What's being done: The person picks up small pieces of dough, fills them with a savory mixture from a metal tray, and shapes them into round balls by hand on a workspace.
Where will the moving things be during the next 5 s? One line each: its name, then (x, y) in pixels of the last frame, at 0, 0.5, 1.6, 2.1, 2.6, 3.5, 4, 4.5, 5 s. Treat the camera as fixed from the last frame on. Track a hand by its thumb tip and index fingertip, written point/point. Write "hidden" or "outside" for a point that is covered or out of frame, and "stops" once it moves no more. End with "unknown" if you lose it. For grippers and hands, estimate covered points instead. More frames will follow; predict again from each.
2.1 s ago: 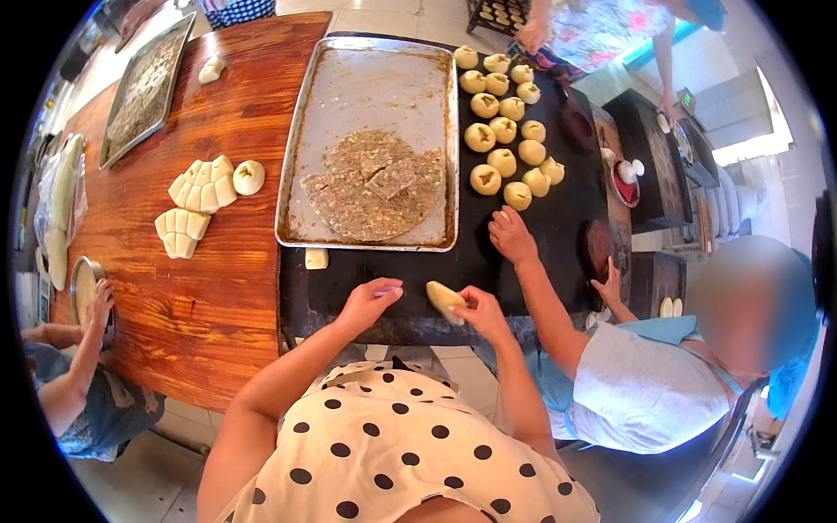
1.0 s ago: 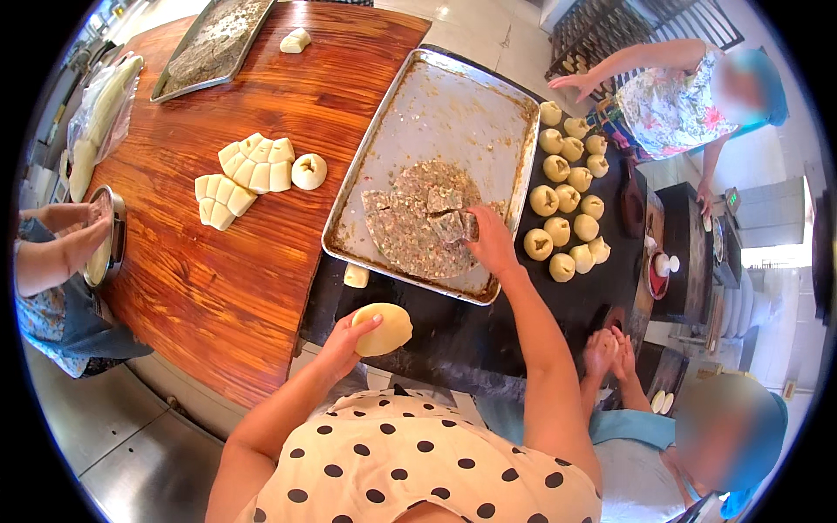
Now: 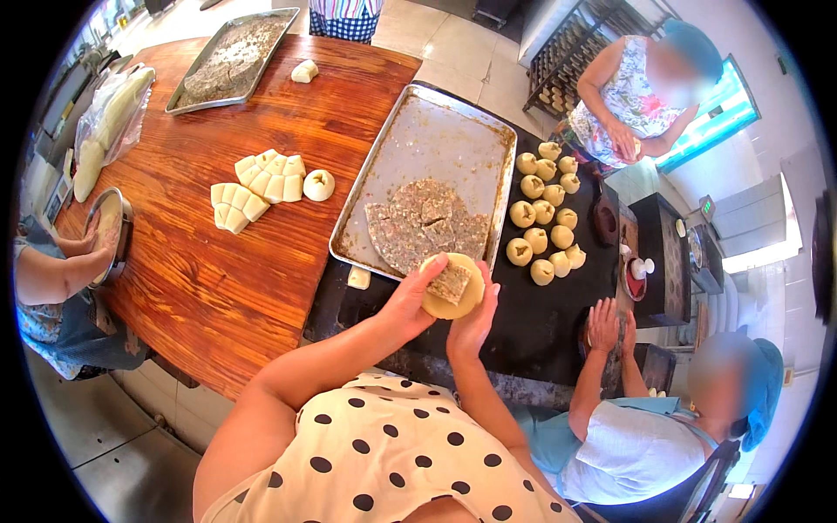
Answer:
flattened dough piece / filled ball: (451, 288) (472, 278) (460, 283) (469, 279) (446, 286) (454, 292) (476, 291) (483, 297) (490, 323)
chunk of savory filling: (449, 282) (475, 288) (457, 285) (469, 279) (447, 284) (455, 290) (471, 294) (489, 297) (495, 332)
left hand: (442, 260)/(459, 262) (473, 270)/(475, 262) (456, 252)/(466, 259) (458, 245)/(478, 260) (446, 249)/(456, 260) (459, 247)/(470, 265) (473, 265)/(483, 270) (492, 288)/(493, 266) (504, 322)/(510, 288)
right hand: (498, 288)/(483, 264) (504, 281)/(495, 260) (501, 274)/(486, 254) (500, 268)/(483, 256) (477, 272)/(462, 255) (498, 273)/(483, 250) (488, 285)/(487, 269) (451, 309)/(526, 274) (466, 321)/(511, 293)

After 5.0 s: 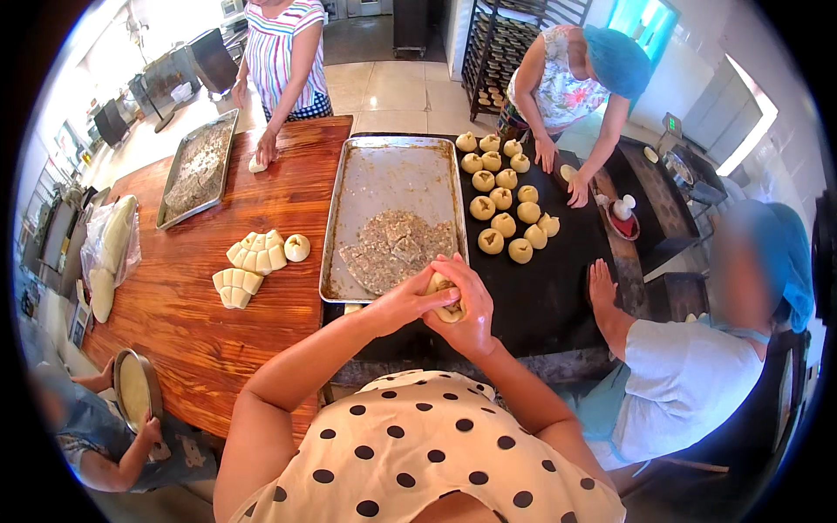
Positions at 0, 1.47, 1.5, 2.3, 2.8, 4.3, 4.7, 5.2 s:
flattened dough piece / filled ball: (446, 298) (456, 296) (456, 296) (429, 305) (442, 308) (420, 290) (431, 309) (446, 310)
chunk of savory filling: (450, 303) (466, 291) (468, 291) (440, 308) (445, 308) hidden hidden hidden
left hand: (456, 292)/(459, 264) (441, 275)/(457, 272) (442, 275)/(457, 270) (406, 243)/(457, 255) (415, 258)/(458, 261) (403, 252)/(444, 257) (426, 253)/(466, 263) (440, 268)/(463, 278)
right hand: (425, 304)/(444, 262) (443, 291)/(451, 266) (446, 288)/(451, 263) (413, 298)/(422, 280) (412, 305)/(425, 288) (399, 301)/(426, 245) (426, 300)/(423, 271) (430, 302)/(433, 277)

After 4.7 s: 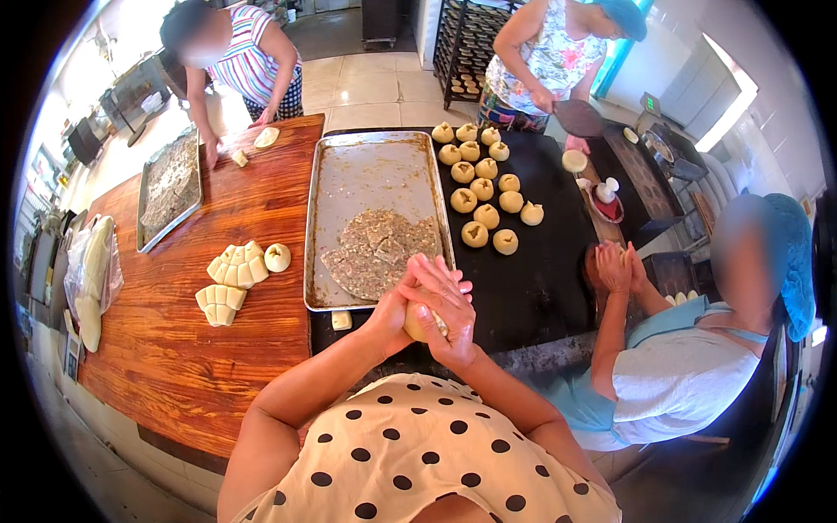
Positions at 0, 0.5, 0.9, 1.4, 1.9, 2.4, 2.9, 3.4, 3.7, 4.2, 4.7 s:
flattened dough piece / filled ball: (422, 320) (437, 319) (435, 310) (447, 312) (530, 242) (527, 231) stops
small dough piece / filled ball: (341, 319) (341, 319) (341, 319) (341, 319) (341, 319) (342, 324) (341, 326) (456, 333) (484, 320) (485, 324) hidden
left hand: (411, 258)/(454, 265) (427, 272)/(451, 279) (423, 284)/(443, 288) (440, 283)/(463, 287) (418, 284)/(429, 293) (340, 332)/(321, 325) (350, 332)/(343, 332) (435, 338)/(440, 357) (408, 349)/(415, 359) (393, 345)/(403, 351) (394, 343)/(403, 349)
right hand: (416, 310)/(410, 280) (421, 311)/(421, 284) (414, 311)/(436, 269) (451, 299)/(441, 292) (554, 233)/(536, 232) (510, 275)/(508, 271) (451, 333)/(447, 327) (448, 339)/(457, 322) (472, 312)/(482, 302) (499, 294)/(497, 295) (477, 296)/(495, 286)

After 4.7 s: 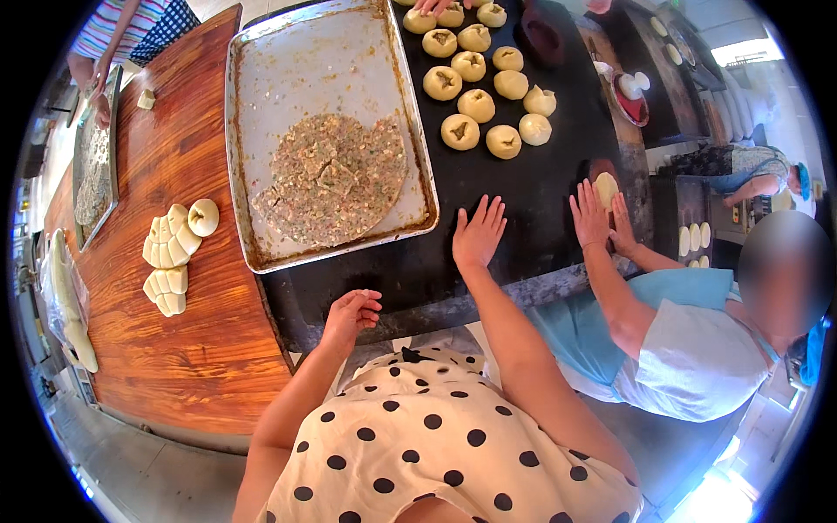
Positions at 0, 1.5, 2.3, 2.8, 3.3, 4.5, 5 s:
small dough piece / filled ball: hidden (453, 249) (444, 278) (331, 313) (309, 279) (365, 254) (365, 262)
chunk of savory filling: (336, 179) (336, 179) (336, 179) (336, 179) (327, 217) (371, 275) (374, 287)
left hand: (364, 293)/(377, 296) (365, 320)/(378, 322) (375, 274)/(399, 276) (304, 306)/(325, 290) (287, 274)/(306, 257) (347, 252)/(351, 229) (357, 248)/(363, 227)
right hand: (465, 210)/(488, 196) (453, 224)/(471, 197) (452, 282)/(461, 272) (357, 166)/(371, 150) (330, 233)/(341, 188) (394, 230)/(370, 205) (382, 242)/(360, 217)

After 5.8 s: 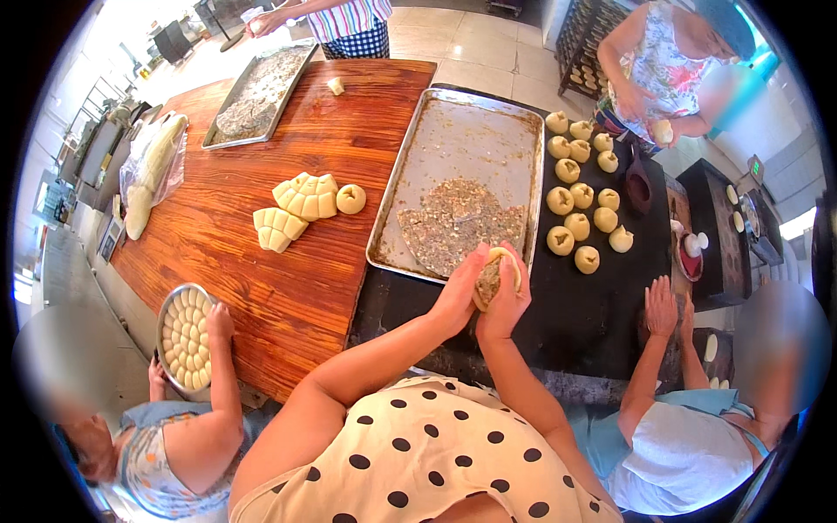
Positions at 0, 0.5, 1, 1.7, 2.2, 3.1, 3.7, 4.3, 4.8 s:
small dough piece / filled ball: (497, 277) (475, 266) (489, 263) (479, 271) (488, 277) (498, 261) (501, 267) (482, 263) (502, 280)
chunk of savory filling: (489, 280) (467, 271) (472, 272) (479, 273) (488, 276) (488, 262) (505, 266) (485, 255) (503, 284)
left hand: (476, 247)/(495, 251) (460, 242)/(473, 242) (473, 239)/(483, 241) (463, 230)/(486, 244) (477, 248)/(495, 248) (483, 235)/(494, 237) (505, 222)/(509, 245) (489, 225)/(495, 225) (509, 275)/(515, 249)
right hand: (509, 261)/(505, 247) (479, 254)/(479, 240) (490, 252)/(489, 236) (507, 250)/(491, 236) (518, 254)/(498, 246) (501, 239)/(500, 228) (530, 242)/(509, 229) (467, 275)/(505, 224) (472, 288)/(527, 240)

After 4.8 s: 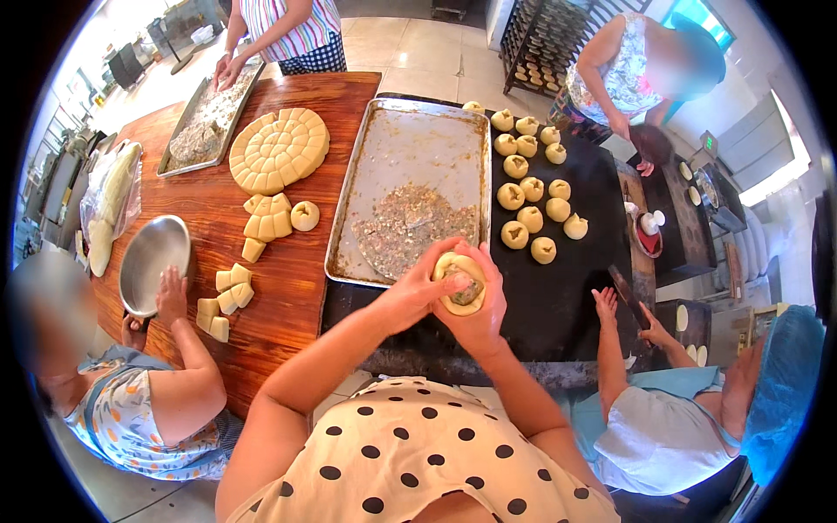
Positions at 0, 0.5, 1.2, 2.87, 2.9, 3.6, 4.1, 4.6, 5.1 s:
small dough piece / filled ball: (459, 282) (461, 294) (449, 302) (466, 318) (471, 317) (458, 304) (467, 325) (475, 289) (483, 305)
chunk of savory filling: (460, 286) (462, 296) (450, 305) (468, 317) (475, 316) hidden hidden hidden hidden
left hand: (465, 277)/(469, 251) (466, 292)/(478, 273) (466, 295)/(470, 266) (449, 240)/(504, 258) (446, 239)/(503, 255) (440, 243)/(489, 254) (463, 243)/(513, 264) (460, 245)/(494, 250) (471, 257)/(494, 268)
right hand: (431, 293)/(479, 242) (431, 308)/(484, 255) (425, 310)/(444, 267) (447, 314)/(457, 295) (450, 310)/(462, 293) (456, 303)/(470, 297) (467, 312)/(468, 302) (517, 283)/(525, 249) (483, 302)/(491, 280)

